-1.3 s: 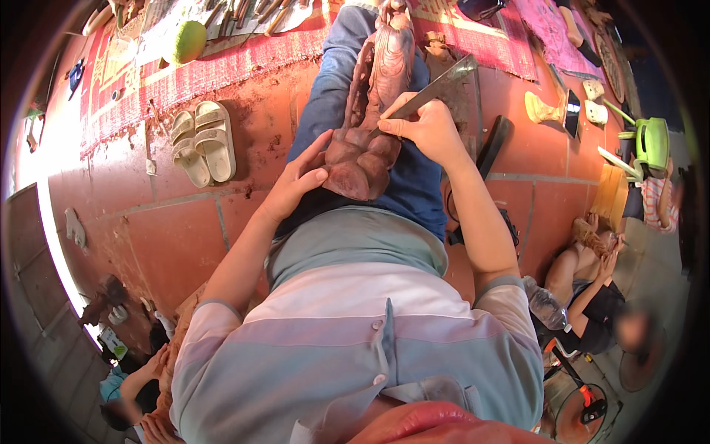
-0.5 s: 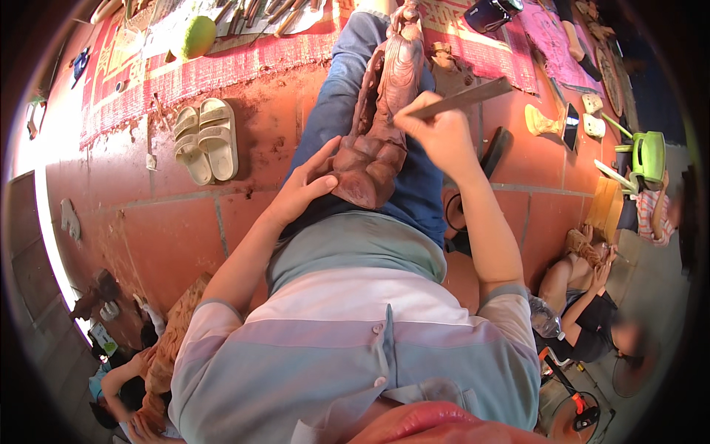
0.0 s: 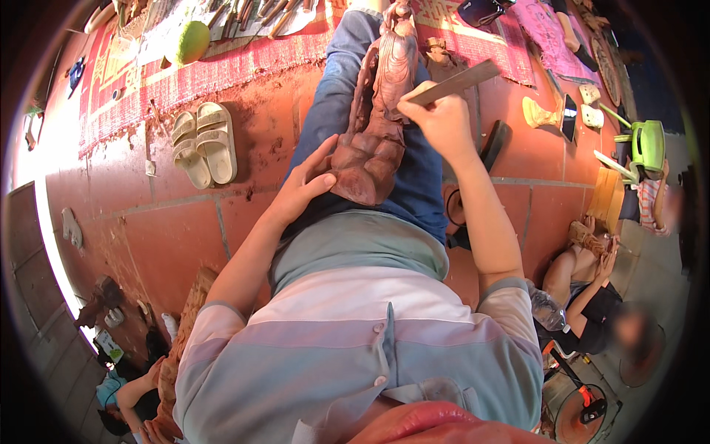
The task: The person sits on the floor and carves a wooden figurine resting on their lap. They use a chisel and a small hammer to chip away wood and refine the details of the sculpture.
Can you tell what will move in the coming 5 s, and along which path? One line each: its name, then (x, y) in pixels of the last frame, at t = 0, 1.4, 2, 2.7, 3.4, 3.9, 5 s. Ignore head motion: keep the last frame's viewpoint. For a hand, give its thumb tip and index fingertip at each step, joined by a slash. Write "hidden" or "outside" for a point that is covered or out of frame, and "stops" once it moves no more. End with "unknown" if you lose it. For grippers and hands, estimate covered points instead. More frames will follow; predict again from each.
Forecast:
flat metal carving blade: (449, 85) (434, 105) (457, 109) (492, 100) (473, 149) (445, 165) (467, 143)
left hand: (335, 176)/(336, 138) (329, 175)/(330, 136) (331, 176)/(331, 136) (331, 180)/(331, 139) (354, 211)/(332, 153) (367, 205)/(345, 138) (371, 206)/(358, 128)
right hand: (397, 104)/(402, 102) (397, 112)/(399, 112) (405, 113)/(404, 110) (445, 92)/(442, 90) (408, 153)/(411, 144) (385, 172)/(389, 163) (412, 155)/(413, 151)

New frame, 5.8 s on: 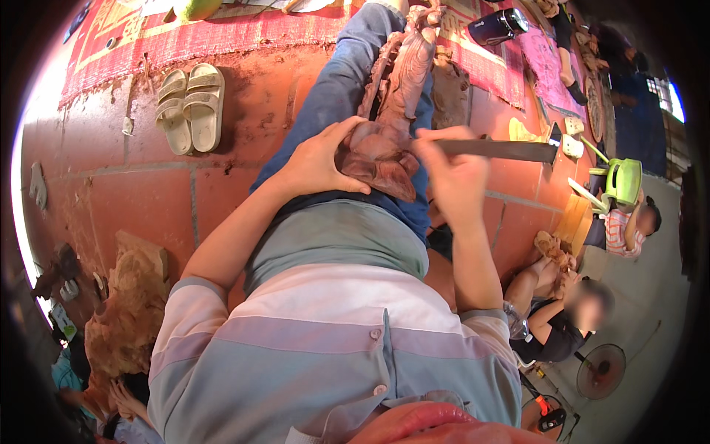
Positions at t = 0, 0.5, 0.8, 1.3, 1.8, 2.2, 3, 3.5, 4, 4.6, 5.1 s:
flat metal carving blade: (486, 149) (473, 131) (464, 135) (458, 159) (492, 155) (493, 159) (460, 159) (491, 163) (471, 150) (460, 149) (463, 145)
right hand: (418, 142)/(424, 143) (420, 135)/(425, 134) (409, 142)/(414, 143) (395, 157)/(402, 155) (438, 142)/(439, 141) (440, 145)/(442, 143) (415, 159)/(417, 155) (439, 148)/(439, 143) (417, 150)/(419, 145) (403, 153)/(409, 150) (404, 149)/(407, 146)

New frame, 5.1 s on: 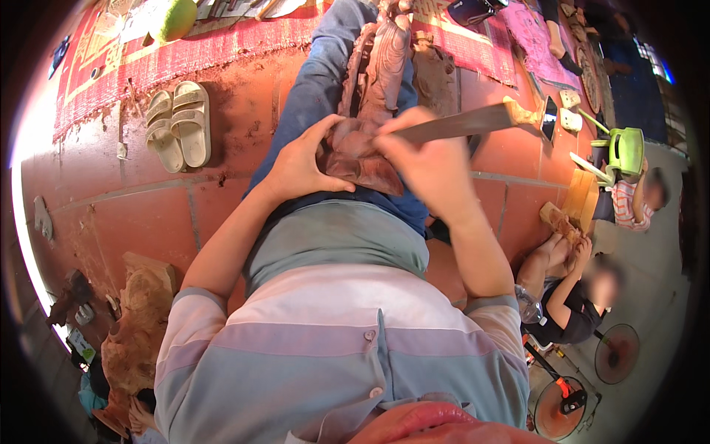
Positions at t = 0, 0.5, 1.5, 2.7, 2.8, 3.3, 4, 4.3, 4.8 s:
flat metal carving blade: (446, 128) (476, 125) (476, 134) (449, 128) (451, 128) (468, 137) (465, 142) (475, 135) (449, 121)
right hand: (384, 139)/(387, 136) (418, 126)/(421, 119) (414, 134)/(416, 129) (391, 143)/(393, 139) (397, 139)/(399, 135) (397, 140)/(399, 137) (392, 146)/(394, 140) (400, 136)/(401, 135) (395, 136)/(397, 132)

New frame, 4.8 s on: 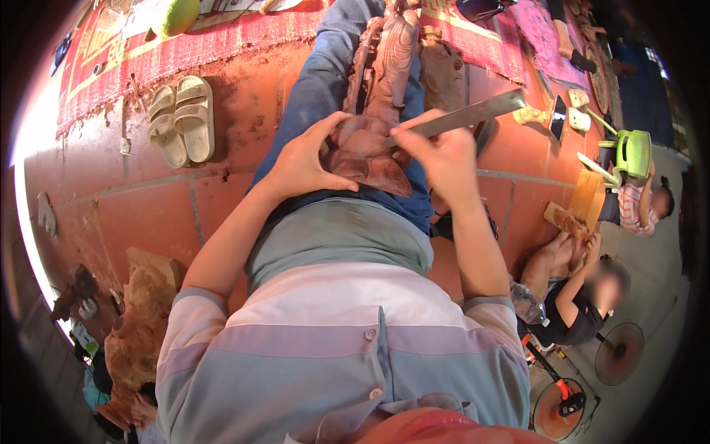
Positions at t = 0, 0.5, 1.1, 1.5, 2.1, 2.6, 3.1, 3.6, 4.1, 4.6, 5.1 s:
flat metal carving blade: (457, 119) (512, 128) (478, 126) (465, 106) (436, 90) (442, 99) (440, 95) (445, 84) (436, 103) (444, 93) (438, 110)
left hand: (349, 191)/(345, 113) (340, 185)/(338, 118) (365, 174)/(380, 149) (314, 143)/(316, 119) (339, 142)/(349, 116) (341, 136)/(349, 121) (340, 136)/(347, 123) (338, 134)/(346, 121) (334, 133)/(343, 120) stops
right hand: (402, 133)/(404, 129) (470, 116)/(470, 114) (450, 114)/(442, 112) (429, 108)/(430, 105) (403, 107)/(404, 105) stops

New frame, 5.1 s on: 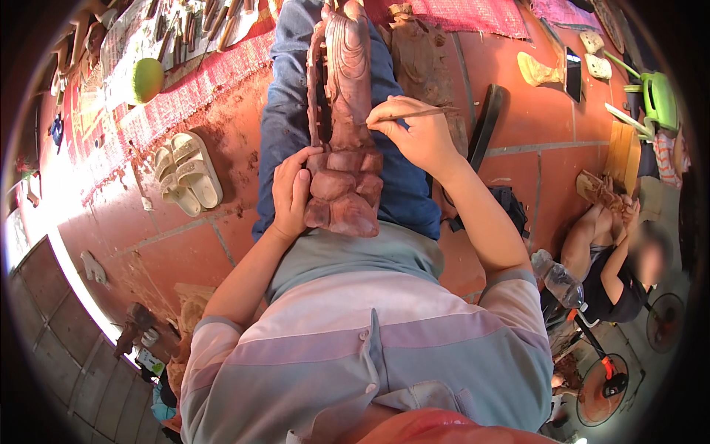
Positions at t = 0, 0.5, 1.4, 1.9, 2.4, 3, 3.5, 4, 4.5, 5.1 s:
flat metal carving blade: (413, 114) (382, 77) (395, 87) (397, 70) (397, 95) (385, 79) (387, 76) (377, 66) (374, 80) (359, 79)
right hand: (373, 122)/(374, 119) (364, 118)/(366, 112) (361, 124)/(363, 116) (366, 114)/(369, 107) (365, 116)/(365, 109) (357, 124)/(361, 116) (361, 120)/(362, 111) (361, 107)/(365, 101) (354, 119)/(354, 108) (352, 119)/(353, 111)

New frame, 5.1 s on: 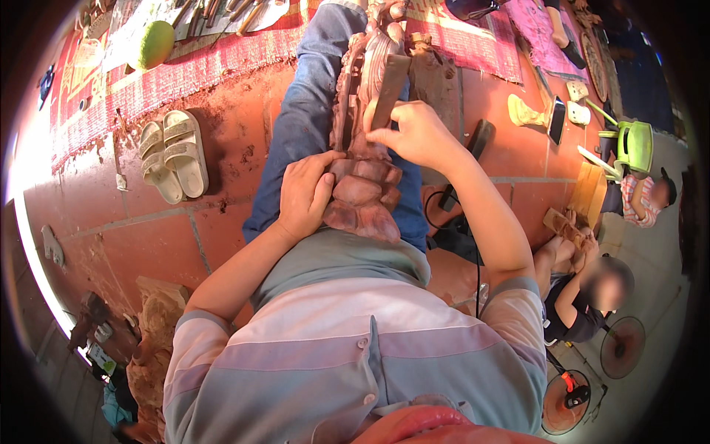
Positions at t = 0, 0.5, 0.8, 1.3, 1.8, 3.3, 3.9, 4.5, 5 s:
carved reddish wooden figurine: (365, 129) (367, 126) (365, 124) (362, 127) (367, 126) (366, 126) (365, 125) (369, 119) (366, 107)
flat metal carving blade: (387, 95) (388, 83) (388, 78) (380, 81) (379, 82) (410, 99) (412, 100) (391, 94) (382, 82)
left hand: (330, 176)/(339, 156) (329, 176)/(338, 154) (329, 177)/(339, 155) (328, 176)/(338, 154) (328, 176)/(338, 155) (327, 176)/(337, 155) (327, 174)/(336, 154) (321, 172)/(328, 154) (319, 166)/(327, 147)

